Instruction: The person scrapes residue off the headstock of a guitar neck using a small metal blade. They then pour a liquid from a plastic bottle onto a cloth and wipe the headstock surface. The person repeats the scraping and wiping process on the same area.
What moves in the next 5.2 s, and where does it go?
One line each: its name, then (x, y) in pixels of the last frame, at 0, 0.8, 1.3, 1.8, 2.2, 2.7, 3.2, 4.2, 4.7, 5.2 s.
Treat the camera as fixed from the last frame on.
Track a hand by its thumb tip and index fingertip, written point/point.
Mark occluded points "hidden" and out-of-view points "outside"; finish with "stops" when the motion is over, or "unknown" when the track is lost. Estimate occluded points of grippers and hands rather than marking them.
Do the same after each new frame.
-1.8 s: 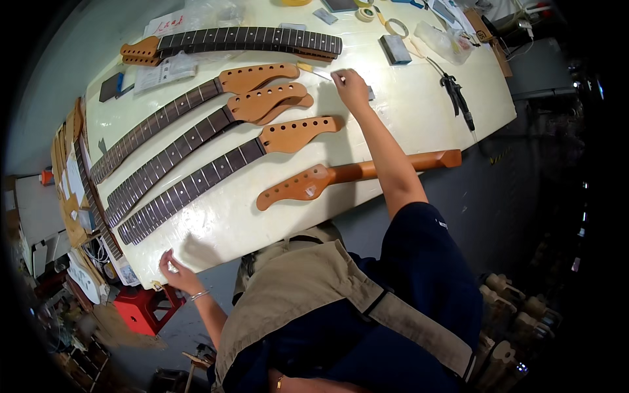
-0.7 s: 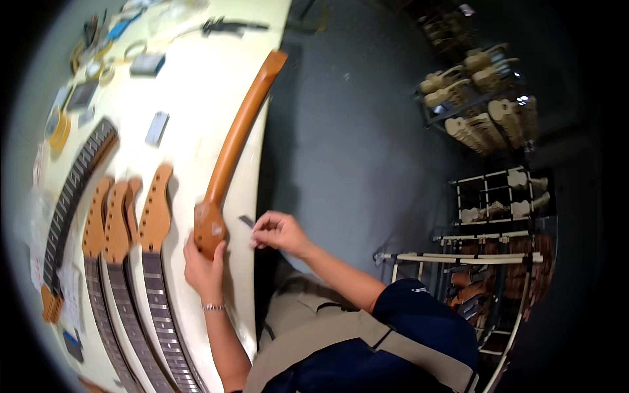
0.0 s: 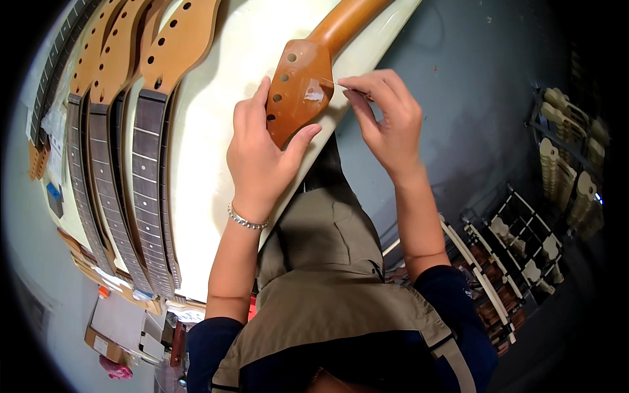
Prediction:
small metal blade with yellow grip: (346, 91) (319, 83) (315, 82) (315, 77) (316, 83) (319, 89) (318, 98) (349, 127) (341, 118) (326, 103)
left hand: (313, 122)/(269, 77) (314, 120)/(270, 75) (314, 121)/(269, 77) (316, 121)/(268, 75) (315, 121)/(268, 76) (318, 122)/(267, 76) (318, 121)/(268, 75) (312, 125)/(280, 81) (305, 131)/(295, 137) (316, 117)/(277, 60)
right hand: (349, 93)/(345, 83) (341, 80)/(331, 79) (338, 78)/(329, 78) (336, 73)/(327, 72) (338, 83)/(329, 79) (335, 95)/(326, 86) (338, 108)/(327, 95) (345, 110)/(334, 104) (342, 126)/(343, 116) (338, 111)/(337, 101)

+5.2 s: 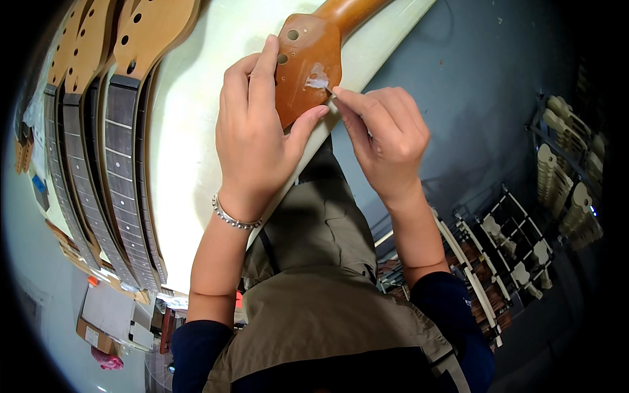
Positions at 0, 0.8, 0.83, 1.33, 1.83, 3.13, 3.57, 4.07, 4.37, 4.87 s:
small metal blade with yellow grip: (331, 92) (326, 96) (324, 97) (343, 90) (343, 89) (338, 88) (348, 101) (356, 161) (362, 148) (352, 112)
left hand: (319, 108)/(275, 38) (318, 107)/(276, 36) (318, 107)/(276, 36) (316, 107)/(276, 34) (317, 107)/(277, 35) (316, 106)/(275, 34) (320, 112)/(283, 47) (327, 180)/(319, 172) (322, 185)/(299, 169) (337, 119)/(315, 39)
right hand: (344, 103)/(345, 91) (339, 107)/(339, 96) (339, 106)/(340, 95) (342, 94)/(348, 82) (338, 94)/(343, 86) (333, 93)/(338, 84) (339, 105)/(348, 94) (396, 116)/(349, 136) (378, 132)/(370, 146) (369, 108)/(357, 113)

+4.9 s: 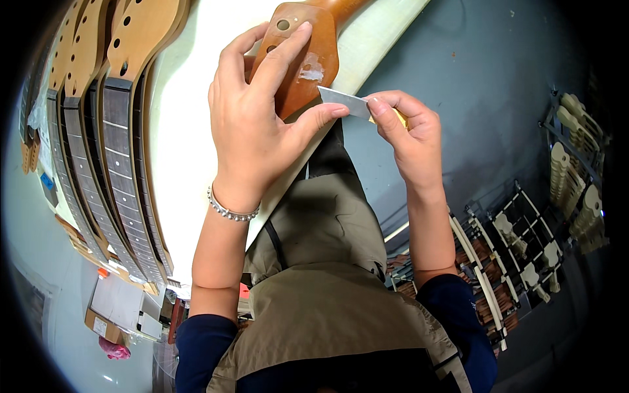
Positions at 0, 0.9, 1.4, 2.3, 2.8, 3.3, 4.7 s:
right hand: (372, 100)/(360, 105) (374, 92)/(363, 99) (372, 96)/(362, 102) (374, 95)/(363, 101) (372, 88)/(362, 96) (374, 91)/(364, 98) (372, 88)/(360, 92)

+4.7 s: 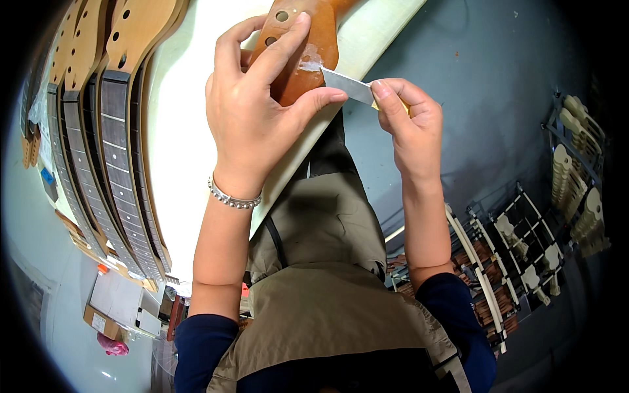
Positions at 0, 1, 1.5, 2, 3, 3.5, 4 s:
glossy orange-brown guitar neck: (318, 35) (320, 34) (320, 34) (321, 33) outside stops
small metal blade with yellow grip: (354, 88) (354, 92) (353, 90) (353, 91) (313, 192) hidden hidden
left hand: (334, 96)/(308, 20) (339, 105)/(310, 21) (336, 102)/(308, 21) (332, 100)/(308, 22) (276, 189)/(263, 193) (203, 259)/(208, 263) (296, 260)/(303, 261)
right hand: (373, 82)/(362, 87) (374, 86)/(363, 96) (373, 85)/(362, 94) (373, 85)/(361, 94) (340, 167)/(341, 159) unknown

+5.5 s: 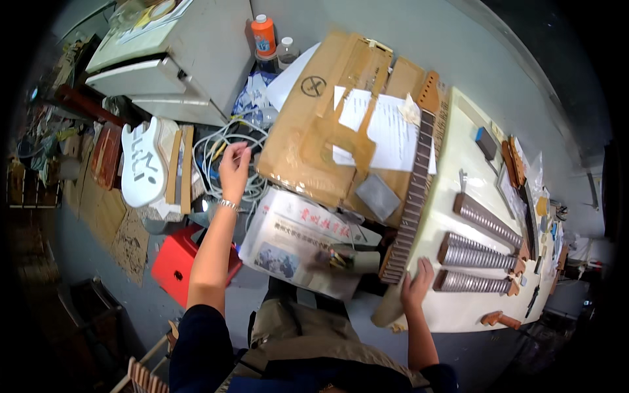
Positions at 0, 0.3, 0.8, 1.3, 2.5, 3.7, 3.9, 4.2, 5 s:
clear plastic bottle with white cap: (287, 55) (287, 55) (284, 63) (271, 54) (464, 350) (469, 311) (472, 314) (481, 320) (499, 310)
small white cloth: (410, 110) (410, 110) (410, 110) (410, 108) (437, 365) (460, 333) (466, 333) (489, 331) (487, 333)
left hand: (250, 151)/(245, 145) (279, 72)/(271, 64) (283, 61)/(285, 49) (262, 48)/(252, 41) (462, 357)/(480, 344) (466, 326)/(467, 326) (471, 326)/(475, 323) (481, 333)/(494, 322) (507, 320)/(529, 295)
right hand: (408, 275)/(420, 260) (412, 285)/(421, 269) (409, 294)/(419, 280) (408, 132)/(411, 123) (443, 360)/(443, 354) (463, 326)/(460, 323) (469, 327)/(466, 324) (488, 331)/(489, 328) (486, 331)/(483, 328)

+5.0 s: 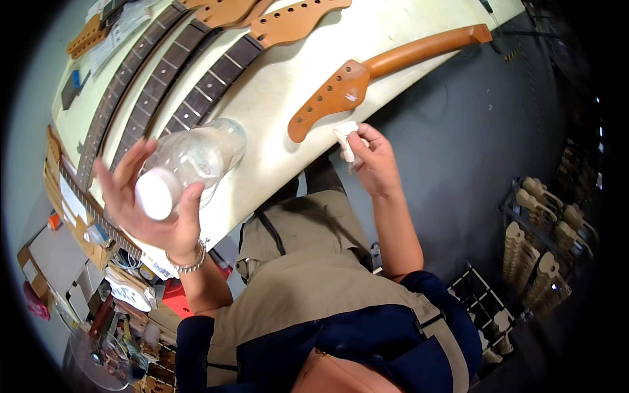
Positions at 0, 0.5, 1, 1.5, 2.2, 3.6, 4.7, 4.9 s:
glossy orange-brown guitar neck: (378, 66) (371, 69) (368, 70) (366, 72) (364, 74) (361, 74) (335, 90) (339, 83)
small white cloth: (347, 140) (355, 96) (354, 92) (336, 103) (352, 96) (337, 102) (365, 78) (344, 95)
left hand: (202, 176)/(93, 162) (321, 129)/(300, 94) (321, 125)/(303, 101) (320, 124)/(304, 102) stops
right hand: (349, 132)/(342, 128) (356, 99)/(358, 93) (356, 97)/(359, 92) (338, 106)/(343, 102) (352, 96)/(357, 97) (338, 95)/(348, 97) (360, 73)/(367, 67) (348, 94)/(352, 92)

